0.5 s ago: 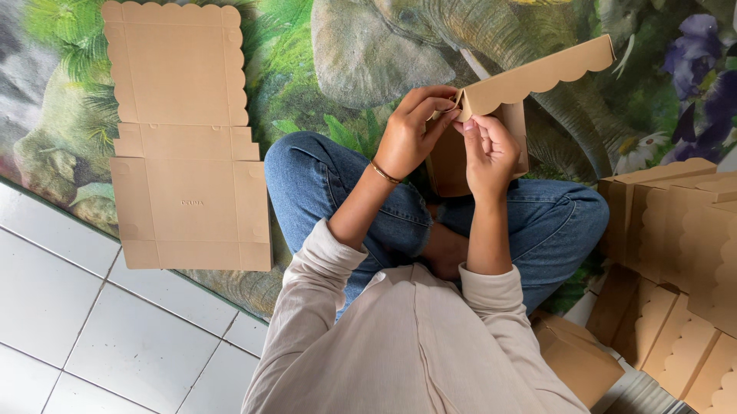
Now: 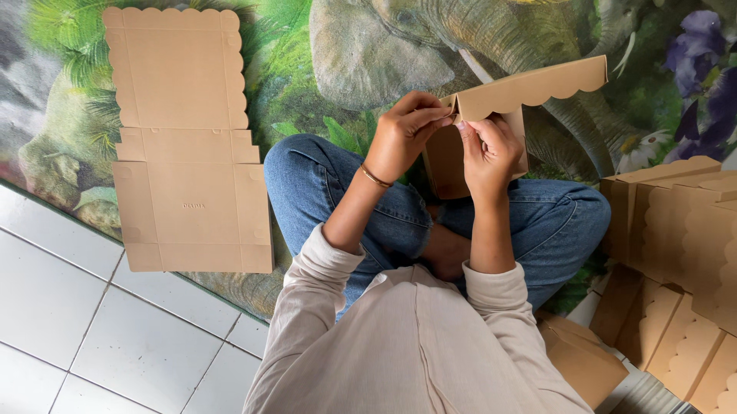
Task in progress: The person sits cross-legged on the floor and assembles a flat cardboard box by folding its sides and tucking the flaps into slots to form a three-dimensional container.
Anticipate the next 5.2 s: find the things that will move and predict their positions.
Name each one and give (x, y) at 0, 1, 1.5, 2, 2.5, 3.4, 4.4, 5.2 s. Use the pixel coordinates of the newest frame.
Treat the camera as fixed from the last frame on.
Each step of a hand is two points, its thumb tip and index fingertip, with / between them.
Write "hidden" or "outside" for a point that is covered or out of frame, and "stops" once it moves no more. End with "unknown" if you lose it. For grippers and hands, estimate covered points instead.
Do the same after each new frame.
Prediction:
left hand: (449, 116)/(448, 112) (449, 118)/(446, 112) (447, 114)/(447, 113) (446, 114)/(447, 112) (451, 126)/(437, 105) (439, 127)/(440, 126) (444, 119)/(444, 119) (442, 127)/(441, 121)
right hand: (460, 119)/(463, 119) (461, 124)/(466, 127) (462, 124)/(466, 127) (458, 124)/(459, 125) (475, 120)/(480, 125) (459, 126)/(463, 112) (459, 131)/(466, 131) (460, 133)/(464, 124)

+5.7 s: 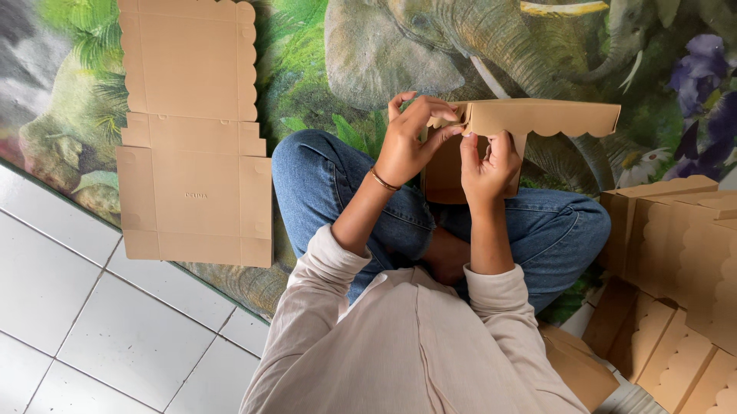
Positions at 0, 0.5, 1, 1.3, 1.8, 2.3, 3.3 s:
partly folded brown cardboard box: (504, 128) (502, 128) (500, 126) (484, 120) (487, 119) (493, 121) (501, 125)
left hand: (460, 128)/(454, 118) (459, 125)/(457, 123) (465, 135)/(462, 124) (465, 136)/(462, 105) (457, 132)/(446, 137) (453, 131)/(444, 144) (455, 130)/(451, 82)
right hand: (475, 133)/(479, 136) (477, 136)/(476, 135) (480, 135)/(480, 131) (481, 132)/(475, 133) (475, 130)/(472, 132) (467, 130)/(467, 119) (463, 122)/(456, 123)

